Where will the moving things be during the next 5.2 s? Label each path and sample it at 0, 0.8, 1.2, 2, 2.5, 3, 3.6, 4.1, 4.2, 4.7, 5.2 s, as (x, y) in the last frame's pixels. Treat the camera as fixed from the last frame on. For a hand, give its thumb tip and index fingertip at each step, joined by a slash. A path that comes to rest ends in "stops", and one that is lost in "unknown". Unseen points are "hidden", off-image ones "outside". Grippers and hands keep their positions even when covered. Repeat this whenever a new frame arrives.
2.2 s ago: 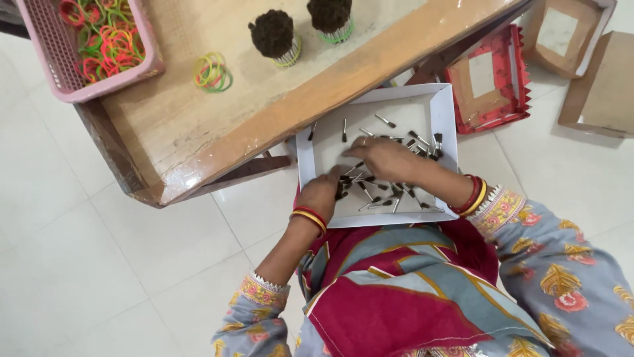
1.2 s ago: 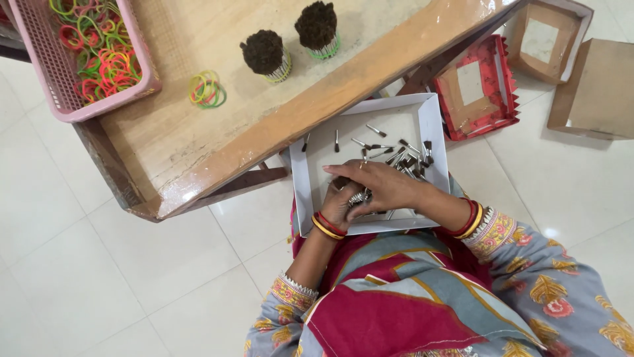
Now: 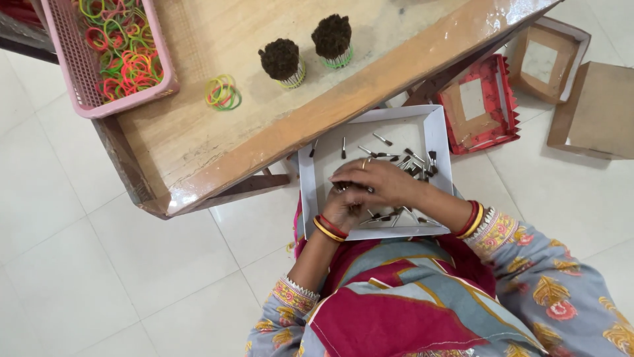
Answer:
bunch of small brush heads with metal ferrules: (347, 188) (382, 183) (395, 189) (371, 187) (369, 195) (365, 184) (367, 189) (368, 190) (365, 182) stops
left hand: (361, 188)/(362, 172) (383, 194)/(383, 163) (400, 198)/(398, 194) (369, 172)/(374, 157) (379, 186)/(381, 165) (382, 187)/(376, 161) (375, 186)/(375, 167) (372, 186)/(375, 169) (377, 187)/(377, 170) (369, 178)/(376, 169) (379, 182)/(368, 157)
right hand: (350, 196)/(334, 171) (406, 160)/(390, 150) (418, 158)/(404, 150) (370, 212)/(358, 164) (368, 214)/(348, 168) (377, 182)/(367, 171) (374, 210)/(352, 171) (370, 214)/(361, 154) (371, 211)/(359, 153) (389, 167)/(373, 161) (377, 178)/(364, 153)

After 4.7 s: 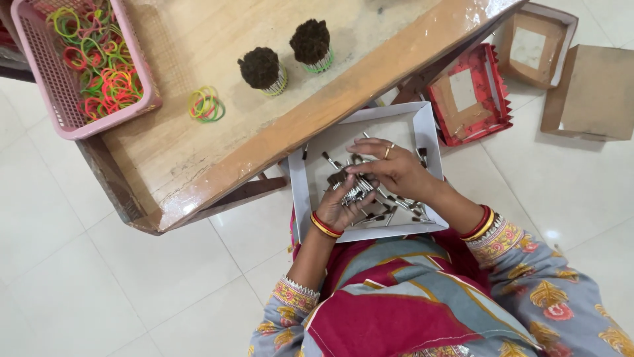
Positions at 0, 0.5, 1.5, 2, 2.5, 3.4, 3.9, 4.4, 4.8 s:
bunch of small brush heads with metal ferrules: (348, 185) (347, 182) (318, 191) (317, 188) (330, 177) (370, 181) (352, 180) (348, 190) (332, 181)
left hand: (353, 179)/(360, 169) (363, 182)/(351, 157) (327, 180)/(320, 177) (322, 177)/(317, 176) (327, 185)/(322, 159) (372, 192)/(371, 180) (349, 171)/(357, 160) (352, 181)/(356, 168) (339, 170)/(334, 167)
right hand: (370, 168)/(352, 163) (358, 179)/(343, 156) (335, 145)/(336, 136) (328, 161)/(320, 144) (391, 148)/(377, 135) (381, 169)/(367, 156) (355, 205)/(341, 170) (350, 200)/(329, 167) (347, 161)/(346, 153)

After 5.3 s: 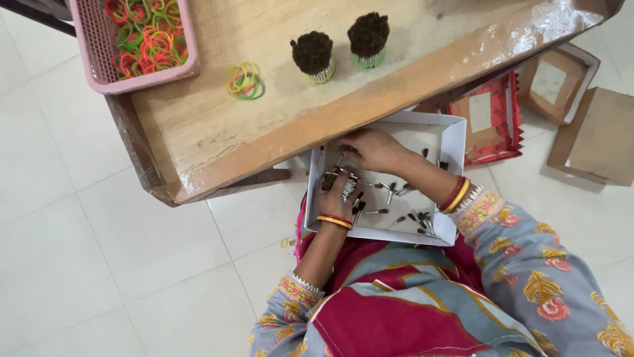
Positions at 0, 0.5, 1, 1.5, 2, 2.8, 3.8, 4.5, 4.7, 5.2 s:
bunch of small brush heads with metal ferrules: (340, 183) (356, 200) (365, 199) (371, 197) (370, 198) (364, 186) (350, 184) (345, 177) (351, 176) (341, 183)
left hand: (346, 174)/(340, 170) (360, 211)/(356, 197) (371, 190)/(374, 176) (377, 188)/(381, 172) (380, 191)/(384, 168) (382, 195)/(372, 161) (361, 180)/(357, 173) (351, 170)/(344, 164) (352, 168)/(351, 162) (353, 191)/(352, 177)
right hand: (347, 162)/(341, 154) (392, 175)/(374, 169) (363, 225)/(358, 171) (368, 220)/(365, 165) (368, 221)/(359, 174) (374, 207)/(366, 180) (380, 163)/(388, 151) (363, 174)/(365, 168) (364, 166)/(362, 155) (361, 184)/(352, 156)

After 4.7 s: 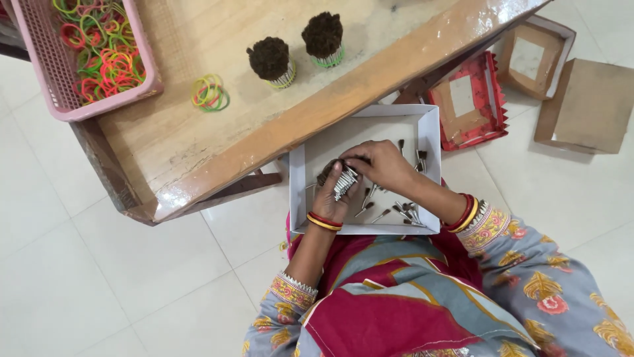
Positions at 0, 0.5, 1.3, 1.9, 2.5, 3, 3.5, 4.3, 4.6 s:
bunch of small brush heads with metal ferrules: (338, 178) (329, 185) (366, 182) (341, 184) (333, 185) (346, 195) (346, 186) (360, 196) (353, 184)
left hand: (339, 169)/(338, 163) (342, 191)/(340, 178) (367, 196)/(372, 167) (349, 187)/(348, 172) (339, 190)/(340, 172) (348, 203)/(349, 181) (359, 195)/(357, 181) (374, 192)/(372, 164) (363, 180)/(362, 162)
right hand: (349, 166)/(346, 156) (346, 185)/(335, 158) (409, 163)/(395, 150) (417, 166)/(422, 166) (401, 199)/(395, 182) (395, 208)/(407, 199) (378, 205)/(384, 197) (359, 216)/(342, 172) (366, 180)/(358, 168)

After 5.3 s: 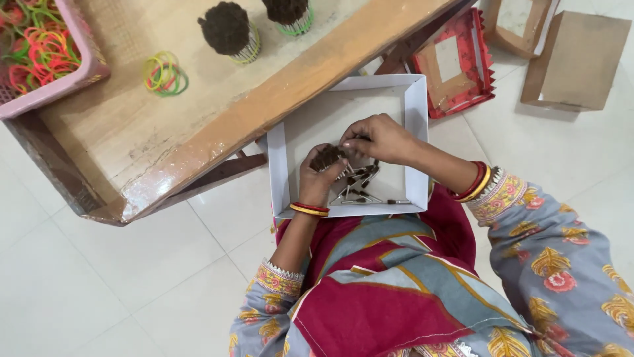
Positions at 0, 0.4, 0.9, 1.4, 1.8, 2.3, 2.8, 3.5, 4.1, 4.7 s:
bunch of small brush heads with metal ferrules: (328, 160) (352, 182) (338, 167) (352, 179) (348, 186) (318, 173) (315, 171) (337, 172) (346, 180) (348, 180)
left hand: (342, 162)/(335, 149) (352, 187)/(350, 182) (355, 176)/(349, 169) (352, 161)/(354, 154) (359, 176)/(360, 151) (324, 165)/(318, 158) (323, 161)/(319, 151) (344, 161)/(344, 146) (358, 190)/(351, 172) (355, 186)/(352, 170)
right hand: (349, 148)/(346, 147) (371, 167)/(368, 158) (372, 180)/(372, 171) (353, 210)/(336, 146) (347, 210)/(324, 163) (331, 151)/(335, 146) (359, 183)/(360, 166) (345, 203)/(314, 147) (367, 188)/(378, 176) (374, 182)/(378, 174)

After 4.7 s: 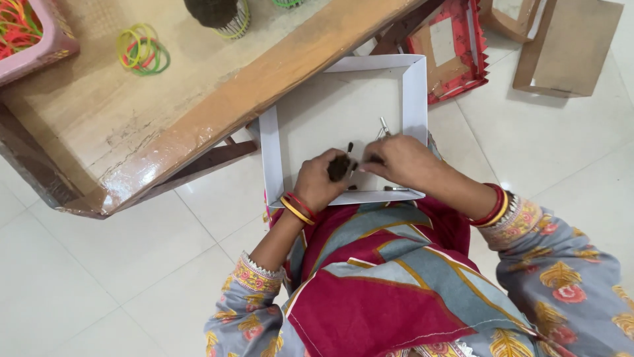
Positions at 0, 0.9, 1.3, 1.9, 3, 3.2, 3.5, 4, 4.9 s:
bunch of small brush heads with metal ferrules: (339, 168) (359, 152) (336, 151) (327, 159) (336, 157) (346, 171) (347, 175) (340, 164) (342, 160)
left hand: (346, 173)/(343, 157) (355, 159)/(357, 146) (340, 139)/(338, 130) (330, 146)/(328, 140) (336, 146)/(332, 138) (359, 162)/(358, 130) (359, 166)/(362, 129) (356, 165)/(353, 127) (358, 160)/(353, 115)
right hand: (365, 170)/(370, 161) (379, 148)/(381, 138) (356, 140)/(349, 133) (359, 154)/(356, 144) (345, 185)/(331, 131) (346, 196)/(321, 142) (349, 196)/(318, 143) (348, 200)/(325, 136) (348, 181)/(325, 138)

